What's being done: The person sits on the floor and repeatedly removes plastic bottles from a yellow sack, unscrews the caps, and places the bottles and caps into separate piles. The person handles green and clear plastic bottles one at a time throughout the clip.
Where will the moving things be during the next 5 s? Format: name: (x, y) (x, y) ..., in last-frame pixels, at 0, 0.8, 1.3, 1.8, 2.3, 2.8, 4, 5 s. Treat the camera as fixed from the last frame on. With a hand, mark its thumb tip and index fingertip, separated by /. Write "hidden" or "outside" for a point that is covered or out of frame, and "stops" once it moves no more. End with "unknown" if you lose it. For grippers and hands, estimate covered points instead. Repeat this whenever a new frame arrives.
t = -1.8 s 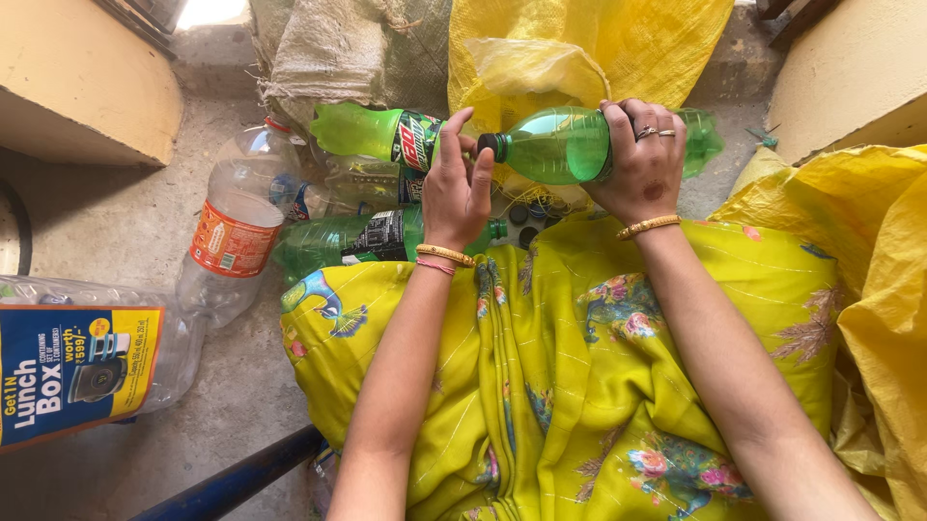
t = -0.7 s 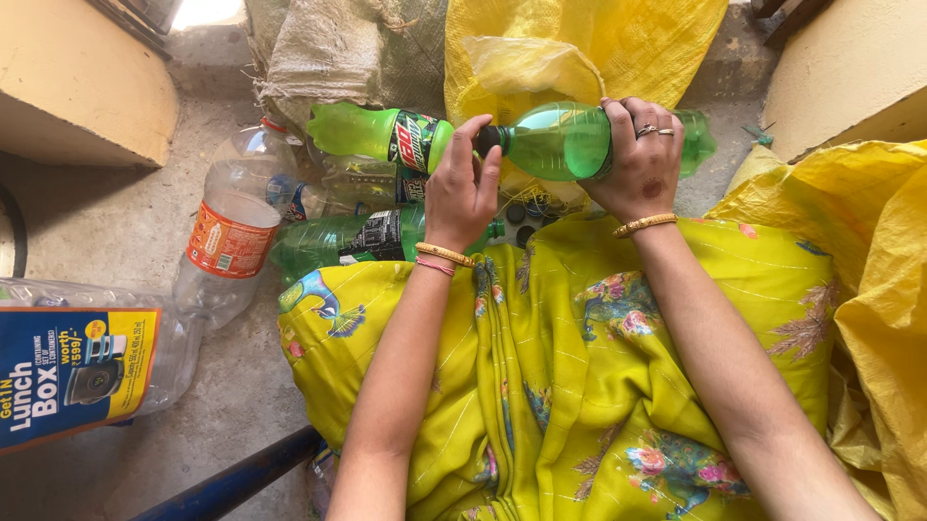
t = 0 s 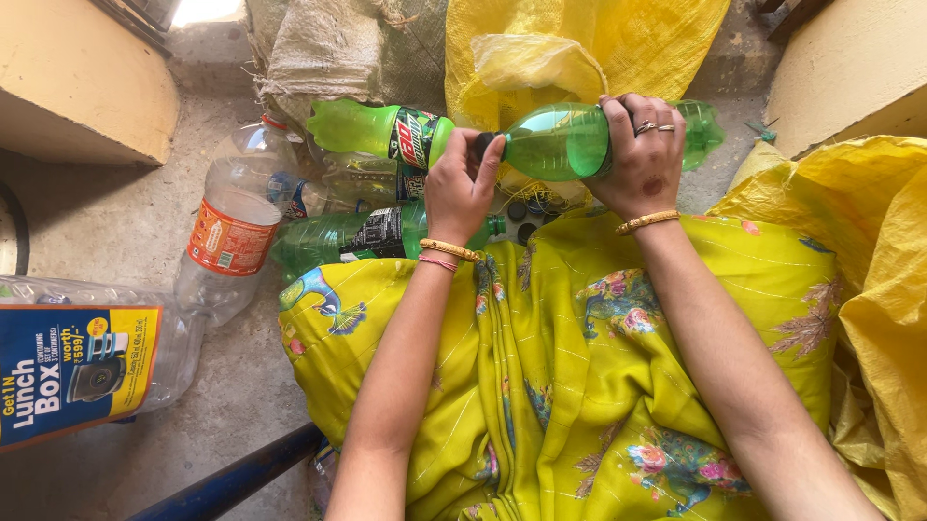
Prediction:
green Mountain Dew bottle: (604, 140) (604, 137) (605, 138) (603, 137) (547, 159) (475, 150) (345, 190) (340, 183)
black bottle cap: (484, 146) (467, 150) (536, 198) hidden hidden hidden hidden hidden
left hand: (500, 142)/(483, 143) (461, 127)/(470, 157) (540, 214)/(542, 184) (559, 223)/(531, 168) (567, 210)/(528, 146) (517, 177)/(503, 129) (425, 191)/(408, 147) (518, 164)/(528, 124)
right hand: (581, 140)/(607, 104) (579, 144)/(612, 101) (585, 147)/(619, 103) (578, 147)/(618, 98) (565, 159)/(571, 110) (566, 171)/(579, 127) (568, 181)/(580, 136) (593, 116)/(667, 55)

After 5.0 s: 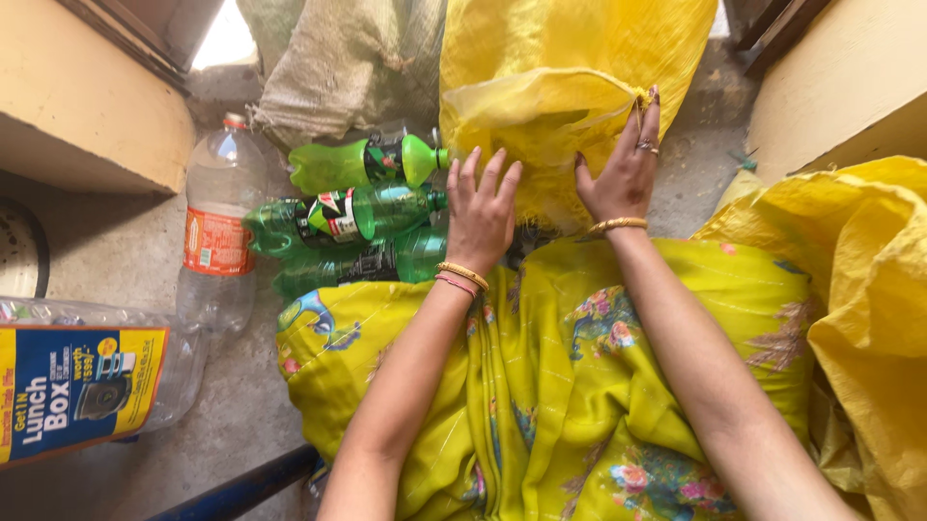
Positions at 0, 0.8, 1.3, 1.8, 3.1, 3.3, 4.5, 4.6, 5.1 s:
large green plastic bottle: hidden hidden hidden (617, 111) (617, 111) (617, 111) (583, 191) (585, 194) (568, 222)
yellow woven sack: (565, 94) (598, 49) (606, 62) (606, 63) (591, 60) (583, 63) (576, 86) stops
left hand: (508, 199)/(515, 163) (551, 60)/(524, 17) (518, 126)/(526, 124) (577, 106)/(555, 55) (602, 134)/(537, 111) (578, 174)/(517, 163) (591, 223)/(537, 215) (593, 241)/(549, 223) (505, 186)/(475, 158)
right hand: (578, 155)/(643, 101) (580, 143)/(605, 74) (566, 170)/(578, 88) (626, 110)/(621, 87) (608, 159)/(601, 125) (607, 161)/(590, 130) (594, 172)/(602, 186) (572, 204)/(592, 186) (616, 272)/(617, 199)

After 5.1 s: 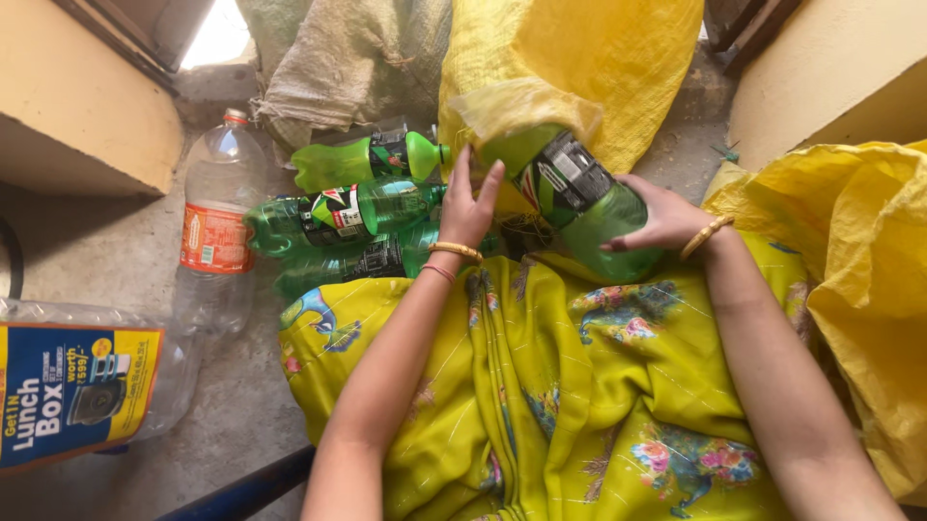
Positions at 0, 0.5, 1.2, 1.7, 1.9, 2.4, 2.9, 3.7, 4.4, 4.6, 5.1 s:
large green plastic bottle: (572, 185) (553, 155) (579, 154) (571, 135) (570, 147) (554, 132) (594, 134) (637, 253) (623, 363) (622, 305) (618, 297)
yellow woven sack: (565, 69) (551, 70) (551, 94) stops
left hand: (498, 168)/(466, 143) (426, 140)/(421, 118) (472, 157)/(474, 143) (467, 155)/(464, 184) (463, 166)/(461, 194) (496, 188)/(481, 201) (466, 157)/(470, 187) (471, 159)/(470, 183) (435, 191)/(438, 207) (409, 157)/(427, 179) (460, 165)/(460, 131)
right hand: (608, 250)/(607, 180) (628, 233)/(617, 146) (577, 220)/(577, 148) (571, 214)/(574, 145) (570, 216)/(574, 148) (560, 208)/(574, 129) (551, 186)/(578, 136) (563, 206)/(600, 146) (555, 248)/(558, 159) (549, 233)/(559, 161) (546, 219)/(585, 137)

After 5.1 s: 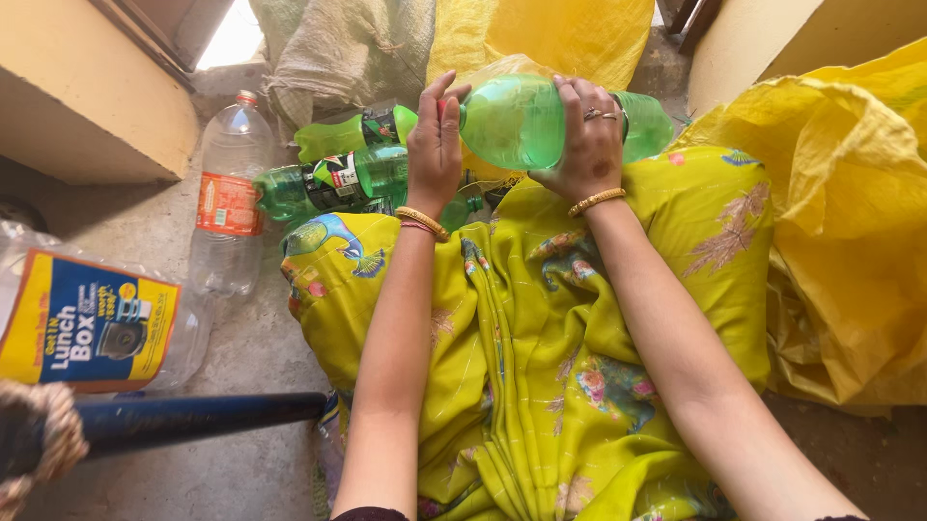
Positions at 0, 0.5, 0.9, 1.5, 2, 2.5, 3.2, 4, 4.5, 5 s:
large green plastic bottle: (562, 124) (563, 121) (563, 122) (561, 115) (560, 116) (559, 118) (555, 114) (553, 108) (502, 127) (514, 132)
red bottle cap: (445, 109) (465, 105) (463, 122) (457, 113) (455, 118) (449, 125) (448, 116) hidden hidden hidden
left hand: (450, 105)/(449, 78) (474, 113)/(462, 94) (465, 117)/(460, 94) (462, 112)/(450, 105) (463, 110)/(451, 113) (456, 112)/(450, 117) (449, 113)/(437, 95) (486, 158)/(470, 113) (521, 166)/(466, 112) (529, 175)/(508, 124)
right hand: (530, 164)/(559, 79) (540, 154)/(574, 84) (532, 152)/(565, 87) (526, 147)/(562, 84) (524, 145)/(558, 81) (521, 145)/(553, 84) (522, 147)/(555, 86) (523, 137)/(572, 80) (532, 150)/(553, 110) (535, 142)/(552, 110)

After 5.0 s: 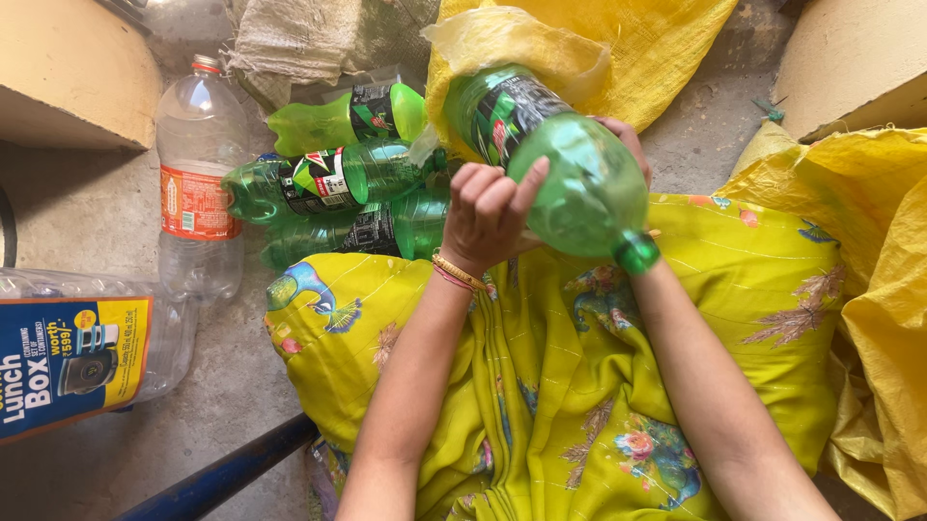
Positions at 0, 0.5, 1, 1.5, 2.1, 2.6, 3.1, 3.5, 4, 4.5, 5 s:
large green plastic bottle: (547, 156) (538, 163) (521, 155) (493, 169) (512, 191) (522, 203) (345, 97) (310, 115) (263, 126) (207, 105) (207, 105)
red bottle cap: hidden hidden hidden (438, 199) hidden hidden (359, 144) (385, 136) (358, 148) hidden hidden
left hand: (563, 218)/(544, 168) (554, 211)/(548, 170) (527, 199)/(537, 165) (494, 206)/(467, 175) (535, 244)/(468, 162) (529, 247)/(489, 193) (403, 137)/(356, 90) (423, 131)/(386, 87) (404, 136)/(356, 95) (440, 148)/(408, 103) (525, 206)/(535, 162)
right hand: (571, 162)/(595, 120) (664, 151)/(585, 130) (564, 158)/(560, 134) (594, 169)/(609, 151) (539, 140)/(542, 94) (562, 139)/(565, 128) (555, 172)/(575, 129) (553, 166)/(563, 129) (553, 166)/(566, 133) (558, 165)/(567, 132) (562, 174)/(565, 139)

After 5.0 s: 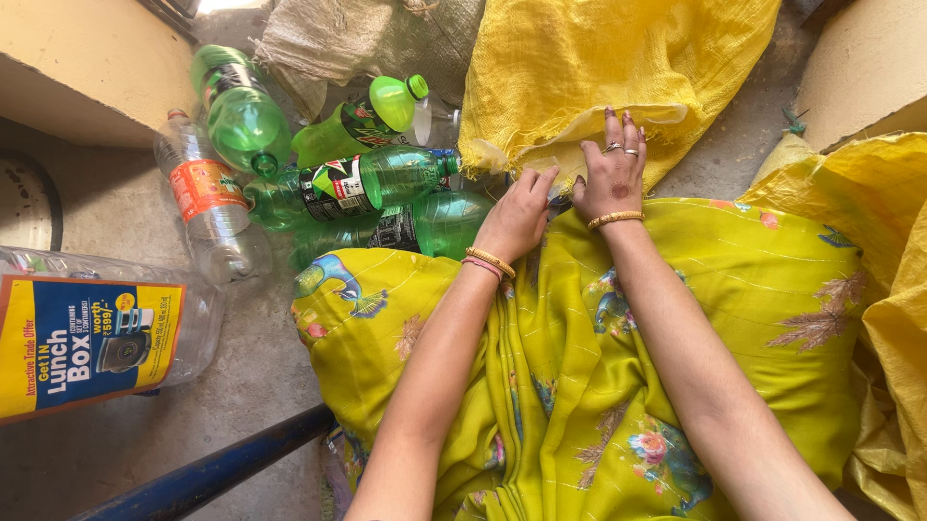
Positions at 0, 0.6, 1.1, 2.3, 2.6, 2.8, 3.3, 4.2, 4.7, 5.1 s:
yellow woven sack: (611, 80) (611, 80) (615, 60) (660, 17) (653, 25) (659, 23) (641, 11) (631, 8) stops
left hand: (543, 210)/(554, 168) (544, 210)/(558, 181) (550, 208)/(555, 196) (582, 11)/(562, 27) (599, 86)/(579, 21) (597, 101)/(606, 27) outside (545, 11)/(542, 24) (556, 14)/(542, 20) (595, 88)/(551, 74)
right hand: (580, 181)/(585, 148) (595, 173)/(599, 140) (606, 160)/(611, 120) (655, 75)/(668, 13) (619, 88)/(618, 96) (642, 77)/(639, 69) (671, 30)/(669, 12) (622, 87)/(623, 22) (615, 98)/(614, 30) (619, 94)/(629, 26)

